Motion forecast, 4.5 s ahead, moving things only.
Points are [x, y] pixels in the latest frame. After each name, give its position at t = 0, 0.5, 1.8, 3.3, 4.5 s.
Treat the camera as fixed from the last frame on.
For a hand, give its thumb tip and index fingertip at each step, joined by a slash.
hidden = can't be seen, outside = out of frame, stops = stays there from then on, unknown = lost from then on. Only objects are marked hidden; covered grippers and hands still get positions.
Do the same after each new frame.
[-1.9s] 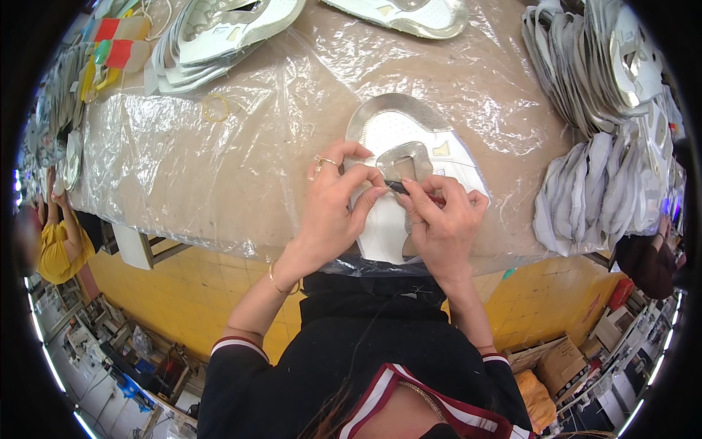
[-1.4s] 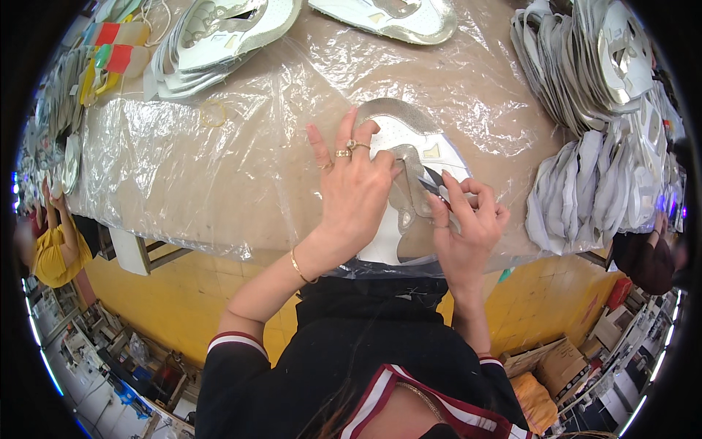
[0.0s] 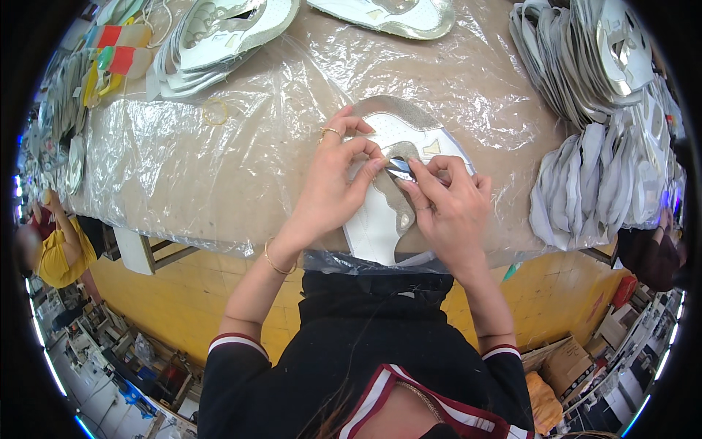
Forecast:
white and gold shoe upper: [399, 176] [399, 176] [425, 88] [418, 27] [441, 46]
red-handled thread snips: [412, 175] [423, 175] [479, 159] [482, 109] [488, 121]
left hand: [376, 163]/[374, 160] [363, 139]/[362, 144] [366, 107]/[375, 82] [380, 41]/[397, 55] [401, 36]/[414, 50]
right hand: [404, 186]/[412, 163] [412, 186]/[421, 165] [430, 145]/[442, 127] [461, 126]/[478, 86] [476, 139]/[482, 99]

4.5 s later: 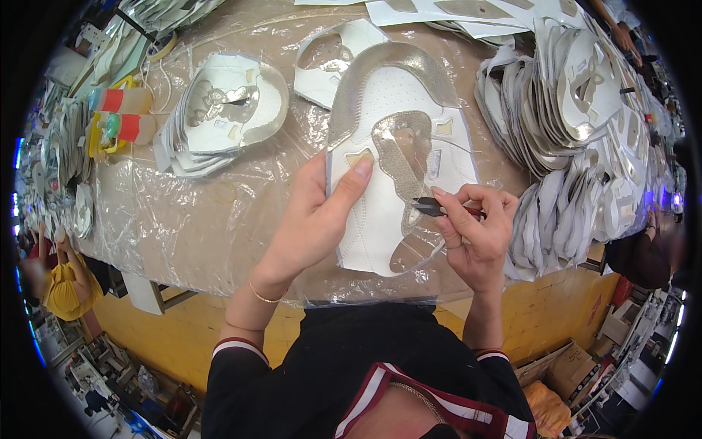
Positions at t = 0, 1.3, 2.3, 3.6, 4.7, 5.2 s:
white and gold shoe upper: [401, 157] [371, 145] [398, 171] [362, 142] [376, 177] [375, 177]
red-handled thread snips: [441, 209] [463, 225] [437, 245] [446, 250] [409, 219] [394, 224]
left hand: [369, 164]/[381, 161] [361, 191]/[361, 169] [376, 208]/[366, 185] [340, 168]/[345, 155] [364, 220]/[366, 214] [367, 220]/[368, 216]
right hand: [432, 222]/[436, 193] [416, 214]/[425, 206] [424, 220]/[432, 215] [411, 232]/[437, 188] [394, 234]/[399, 210] [391, 234]/[389, 216]

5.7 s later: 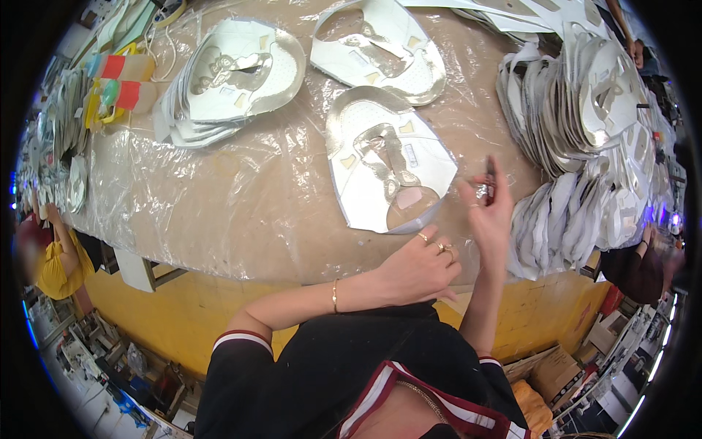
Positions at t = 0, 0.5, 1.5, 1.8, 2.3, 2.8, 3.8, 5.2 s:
white and gold shoe upper: [386, 158] [416, 194] [411, 197] [415, 172] [404, 207] [413, 184] [411, 171] [418, 160]
red-handled thread snips: [489, 184] [463, 204] [501, 190] [441, 208] [436, 204] [435, 212] [434, 215] [440, 209]
left hand: [448, 281]/[445, 268] [391, 201]/[408, 141] [383, 174]/[394, 186] [390, 176]/[398, 187] [387, 176]/[387, 208] [386, 171]/[388, 201] [377, 179]/[394, 197] [395, 182]/[405, 188]
right hand: [461, 184]/[486, 160] [456, 179]/[444, 169] [471, 167]/[473, 163] [411, 226]/[442, 181] [427, 214]/[437, 186] [426, 222]/[436, 195] [416, 219]/[436, 191] [422, 210]/[444, 184]

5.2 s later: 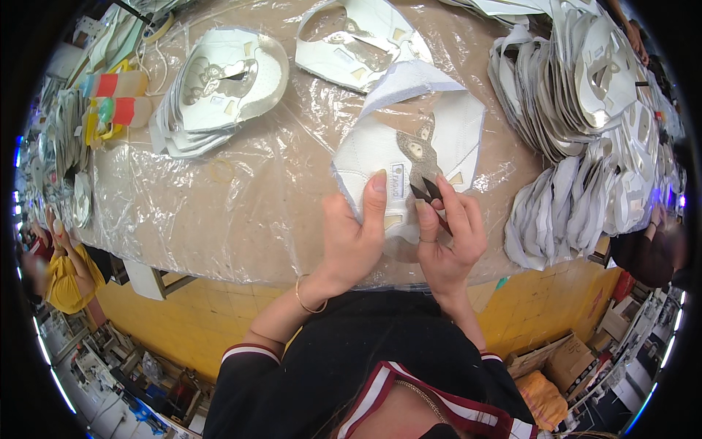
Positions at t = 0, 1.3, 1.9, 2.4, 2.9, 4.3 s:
white and gold shoe upper: [411, 154] [413, 162] [409, 162] [410, 163] [405, 176] [409, 176]
red-handled thread snips: [434, 202] [420, 193] [419, 195] [422, 193] [423, 183] [401, 189]
left hand: [383, 177]/[396, 183] [387, 174]/[395, 186] [387, 170]/[395, 180] [386, 169]/[395, 179] [381, 187]/[379, 160] [377, 170]/[384, 162]
right hand: [416, 205]/[437, 176] [408, 200]/[421, 175] [417, 203]/[422, 183] [418, 199]/[424, 182] [414, 191]/[425, 167] [401, 196]/[399, 181]

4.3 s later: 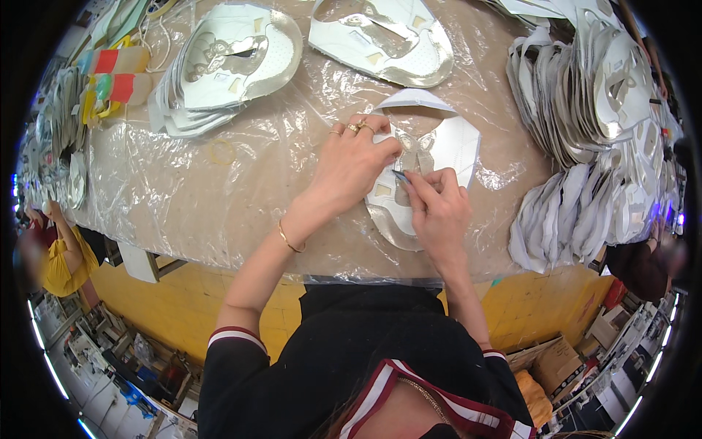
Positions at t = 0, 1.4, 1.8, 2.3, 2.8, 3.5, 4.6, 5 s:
white and gold shoe upper: [419, 168] [418, 167] [418, 167] [417, 167] [418, 167] [419, 168] [419, 166] [419, 152]
red-handled thread snips: [409, 181] [423, 171] [422, 164] [423, 166] [418, 167] [422, 177] [422, 186] [445, 206]
left hand: [386, 159]/[394, 152] [392, 162]/[389, 156] [387, 154]/[386, 146] [392, 156]/[388, 150] [395, 156]/[391, 150] [395, 165]/[390, 162] [393, 162]/[373, 138] [391, 180]/[397, 178]
right hand: [409, 188]/[408, 173] [420, 182]/[424, 163] [420, 175]/[419, 155] [424, 177]/[423, 158] [418, 177]/[416, 161] [420, 187]/[421, 168] [417, 198]/[422, 175] [433, 217]/[447, 190]

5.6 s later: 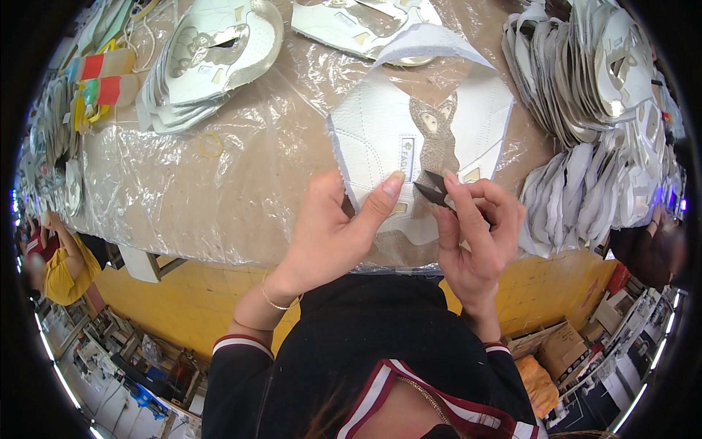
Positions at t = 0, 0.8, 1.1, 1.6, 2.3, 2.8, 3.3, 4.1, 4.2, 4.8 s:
white and gold shoe upper: [423, 136] [420, 133] [421, 136] [435, 142] [429, 145] [426, 143] [401, 180] [406, 189] [407, 189] [406, 184]
red-handled thread snips: [440, 193] [438, 199] [432, 195] [445, 182] [483, 178] [473, 197] [439, 197] [451, 195] [452, 196] [442, 181]
left hand: [397, 184]/[404, 175] [398, 180]/[405, 172] [401, 187]/[408, 180] [405, 195]/[411, 191] [395, 190]/[405, 174] [392, 195]/[401, 178] [390, 188]/[386, 164] [386, 187]/[391, 175] [386, 188]/[391, 176] [388, 181]/[390, 168]
right hand: [438, 209]/[445, 180] [437, 210]/[437, 189] [435, 207]/[435, 185] [441, 197]/[450, 168] [458, 196]/[483, 158] [449, 168]/[455, 173] [414, 182]/[421, 176] [442, 207]/[455, 170] [442, 207]/[455, 171] [435, 194]/[445, 159]

